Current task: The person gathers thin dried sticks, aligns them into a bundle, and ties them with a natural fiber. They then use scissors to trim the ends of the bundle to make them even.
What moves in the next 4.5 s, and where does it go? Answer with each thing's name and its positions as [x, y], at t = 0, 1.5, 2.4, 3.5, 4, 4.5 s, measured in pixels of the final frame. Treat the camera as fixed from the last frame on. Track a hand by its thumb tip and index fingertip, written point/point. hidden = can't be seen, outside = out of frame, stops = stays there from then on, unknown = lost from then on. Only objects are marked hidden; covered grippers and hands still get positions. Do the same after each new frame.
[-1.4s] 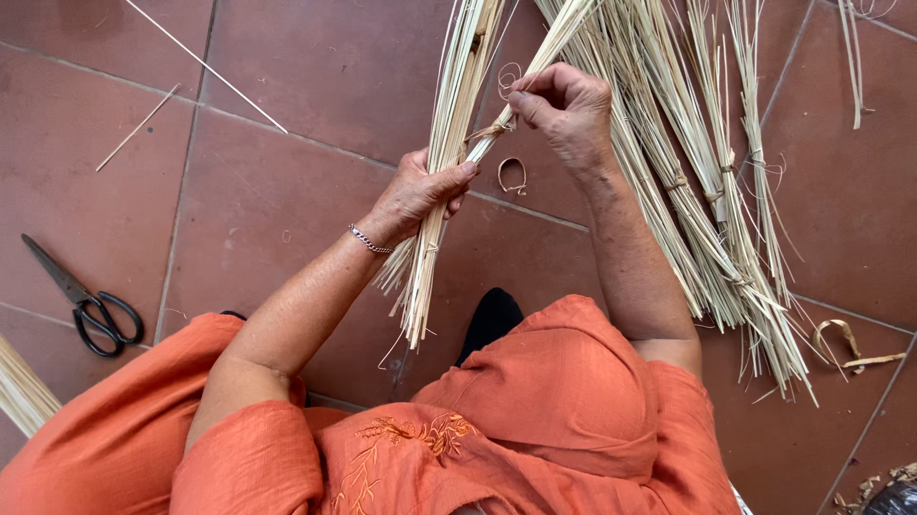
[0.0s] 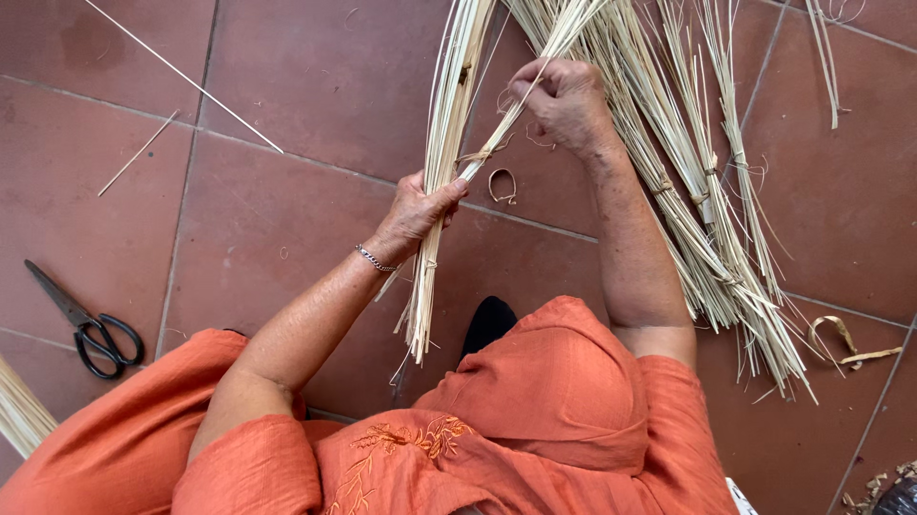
large bundle of pale dried sticks: [458, 93] [471, 115] [482, 117] [480, 105] stops
left hand: [464, 182]/[456, 192] [468, 193]/[474, 196] [483, 190]/[483, 187] [488, 186]/[481, 191] [487, 196]/[483, 189] [485, 201]/[482, 194]
right hand: [518, 76]/[515, 76] [592, 44]/[594, 51] [586, 57]/[588, 66] [601, 105]/[603, 122] [592, 85]/[591, 85] [589, 86]/[587, 90]

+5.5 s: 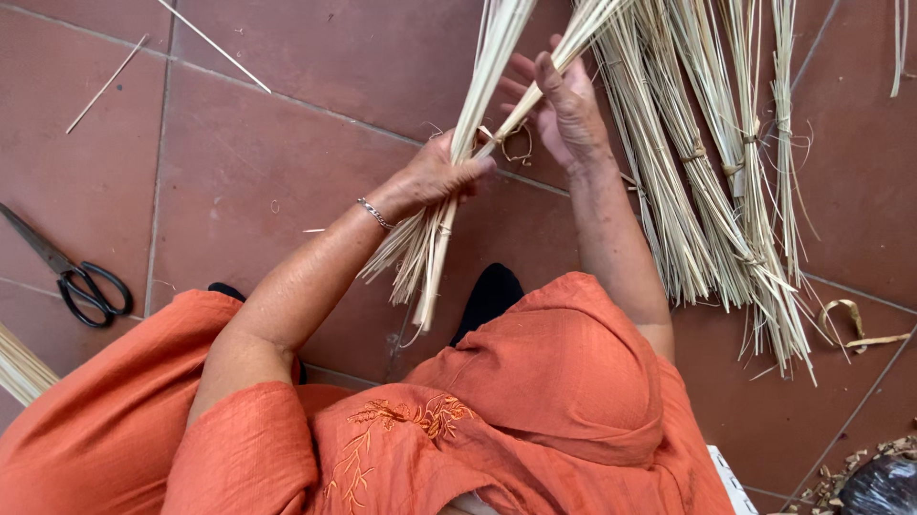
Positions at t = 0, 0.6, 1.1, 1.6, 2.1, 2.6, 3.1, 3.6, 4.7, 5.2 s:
large bundle of pale dried sticks: [494, 64] [559, 11] outside outside outside outside outside outside outside [70, 9]
long thin pale stick: [215, 46] [215, 46] [215, 46] [215, 46] [215, 46] [215, 46] [215, 46] [215, 46] outside outside
left hand: [493, 165]/[488, 138] [442, 166]/[437, 89] [385, 69]/[374, 49] [322, 49]/[306, 36] [298, 127]/[288, 118] [310, 210]/[306, 216] [193, 168]/[207, 101] [134, 13]/[140, 9] [3, 38]/[17, 51] [115, 28]/[115, 30]
right hand: [548, 70]/[556, 39] outside unknown

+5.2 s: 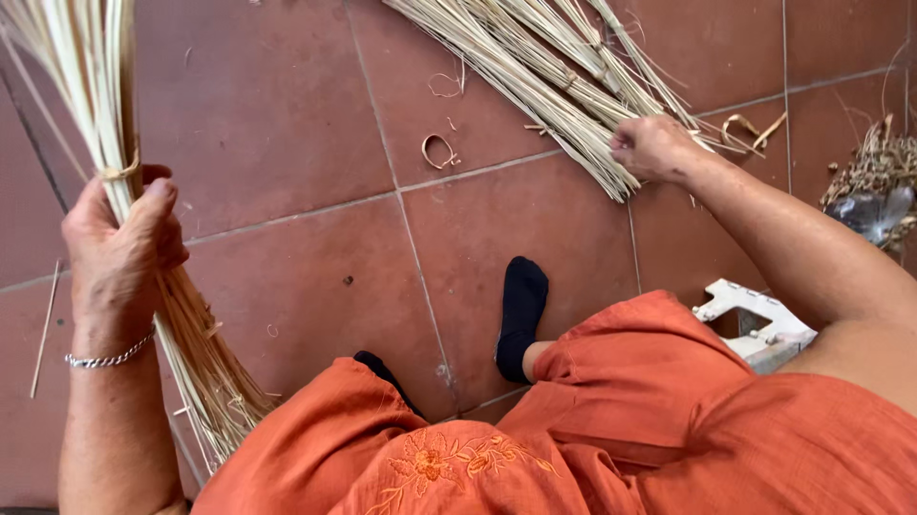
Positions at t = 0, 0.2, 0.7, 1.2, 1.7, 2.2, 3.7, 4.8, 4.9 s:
large bundle of pale dried sticks: [119, 175] [109, 200] [97, 251] [48, 317] [94, 230] [117, 233] [175, 206] [239, 194] [232, 197]
tan fiber tying strip: [751, 134] [751, 134] [751, 134] [789, 124] [843, 122] [429, 63] [195, 228] [182, 241] [182, 235]
long thin pale stick: [278, 147] [324, 162] [447, 202] stops
long tied bundle of pale sticks: [494, 64] [494, 64] [521, 73] [449, 29] stops
left hand: [164, 184]/[159, 184] [149, 201]/[155, 202] [131, 259]/[131, 260] [75, 266]/[70, 270] [137, 245]/[131, 242] [134, 221]/[160, 222] [143, 205]/[197, 208] [228, 201]/[231, 207] [212, 201]/[226, 210]
right hand: [615, 153]/[618, 148] [630, 171]/[633, 159] [521, 156]/[547, 114] [724, 108]/[730, 109] [794, 122]/[800, 121] [462, 57]/[448, 25] [253, 182]/[265, 186] [222, 162]/[238, 169] [238, 162]/[264, 174]

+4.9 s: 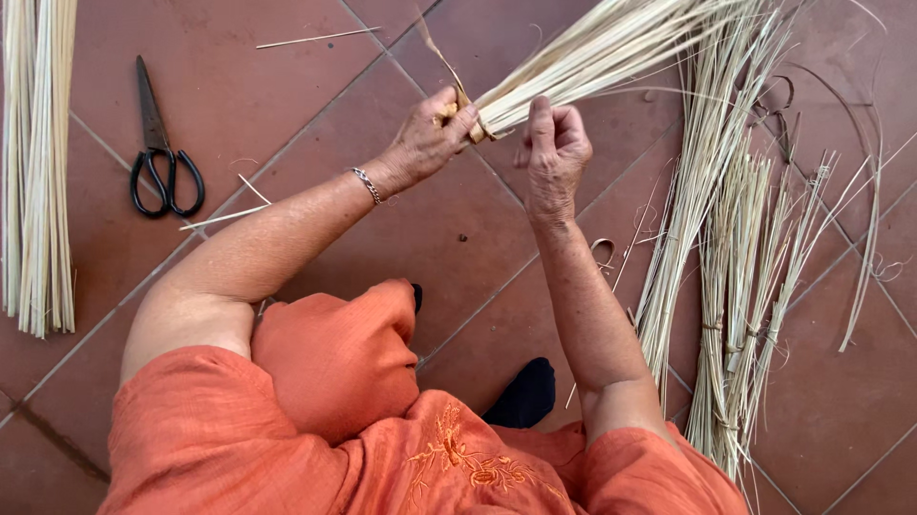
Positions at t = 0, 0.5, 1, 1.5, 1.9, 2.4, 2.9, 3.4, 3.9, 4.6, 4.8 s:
large bundle of pale dried sticks: [487, 117] [497, 143] [486, 137] [461, 141] [461, 115] [504, 133] [503, 143] [512, 148] [517, 151] [517, 159] [515, 161]
tan fiber tying strip: [470, 109] [468, 119] [482, 134] [459, 141] [458, 115] [480, 134] [471, 122] [498, 126] [510, 152] [491, 153] [500, 161]
left hand: [479, 107]/[468, 118] [483, 115]/[479, 130] [480, 102]/[470, 118] [459, 84]/[449, 116] [453, 65]/[450, 94] [488, 136]/[479, 134] [482, 128]/[476, 130] [482, 158]/[454, 155] [499, 146]/[506, 126] [478, 147]/[475, 149] [485, 162]/[475, 169]
right hand: [534, 111]/[525, 130] [506, 115]/[489, 108] [473, 162]/[478, 119] [468, 158]/[464, 161] [479, 152]/[476, 164] [498, 122]/[500, 157] [499, 131]/[490, 116] [510, 128]/[510, 125] [510, 135]/[513, 129] [499, 148]/[510, 136] [501, 150]/[507, 145]

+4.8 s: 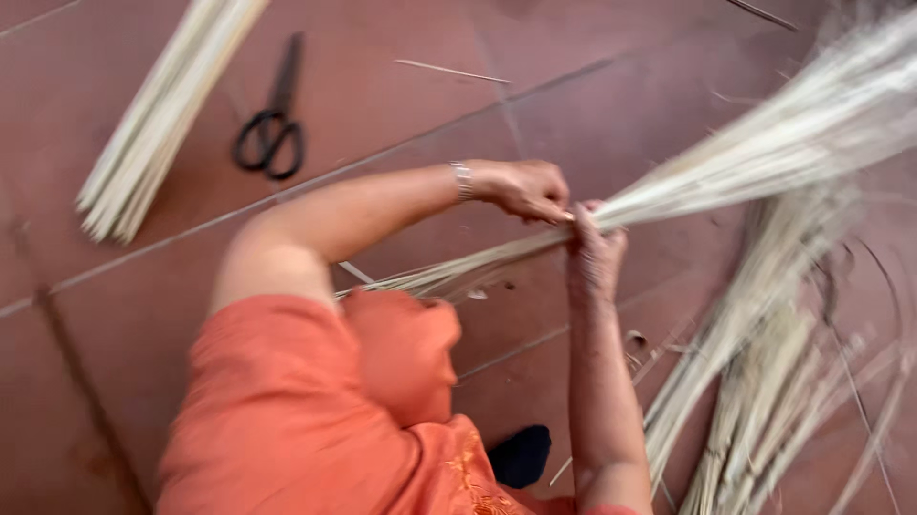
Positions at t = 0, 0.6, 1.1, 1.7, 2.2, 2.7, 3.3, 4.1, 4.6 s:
large bundle of pale dried sticks: [590, 222] [580, 217] [581, 216] [586, 209] [593, 222] [567, 200] [527, 197] [557, 208] [524, 196]
black scissors: [279, 109] [279, 109] [279, 109] [279, 109] [279, 109] [279, 109] [386, 73] [595, 249] [610, 285]
tan fiber tying strip: [576, 217] [564, 207] [569, 200] [582, 212] [588, 222] [564, 200] [528, 197] hidden hidden
left hand: [563, 213]/[549, 216] [541, 202]/[535, 201] [566, 180]/[559, 175] [573, 209]/[559, 213] [574, 212]/[566, 228] [299, 69]/[272, 35] [395, 66]/[390, 53] [600, 236]/[593, 212] [544, 215]/[530, 202]
right hand: [582, 208]/[587, 206] [573, 202]/[577, 200] [580, 201]/[575, 201] [595, 198]/[579, 188] [621, 207]/[607, 195] [593, 184]/[578, 172] [544, 205]/[545, 214] [556, 273]/[606, 260] [623, 298]/[594, 279]

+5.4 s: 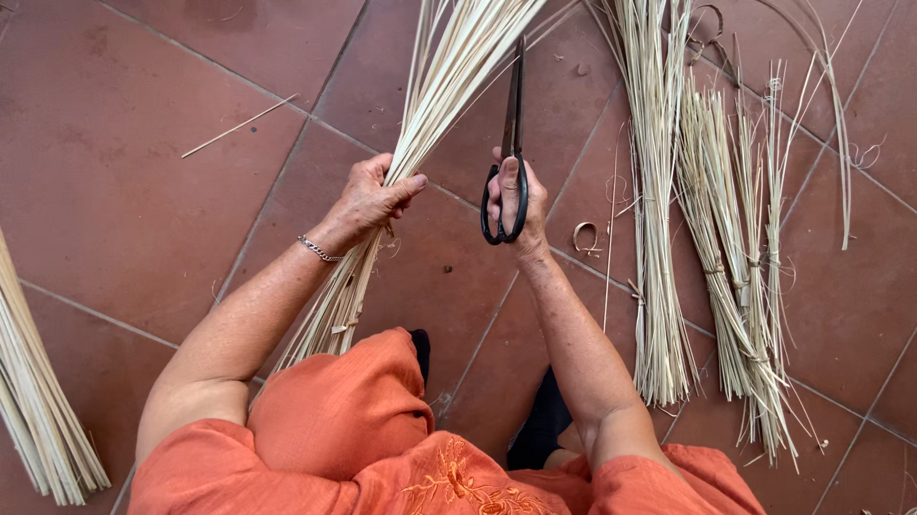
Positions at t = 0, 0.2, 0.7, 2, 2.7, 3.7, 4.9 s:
large bundle of pale dried sticks: [394, 179] [391, 173] [372, 183] [335, 258] [336, 328] stops
black scissors: [512, 154] [509, 162] [513, 155] [522, 74] [402, 144] [455, 125] [431, 181]
thin curved pale strand: hidden hidden hidden hidden [259, 181] [347, 92] hidden
left hand: [422, 180]/[412, 182] [415, 168]/[407, 179] [394, 183]/[384, 189] [351, 261]/[344, 259] [347, 336]/[314, 285] [337, 162]/[354, 155] [312, 159]/[304, 151]
right hand: [512, 160]/[494, 157] [509, 168]/[490, 164] [506, 158]/[488, 158] [510, 100]/[521, 58] [420, 176]/[422, 122] [478, 135]/[458, 106] [429, 181]/[454, 204]

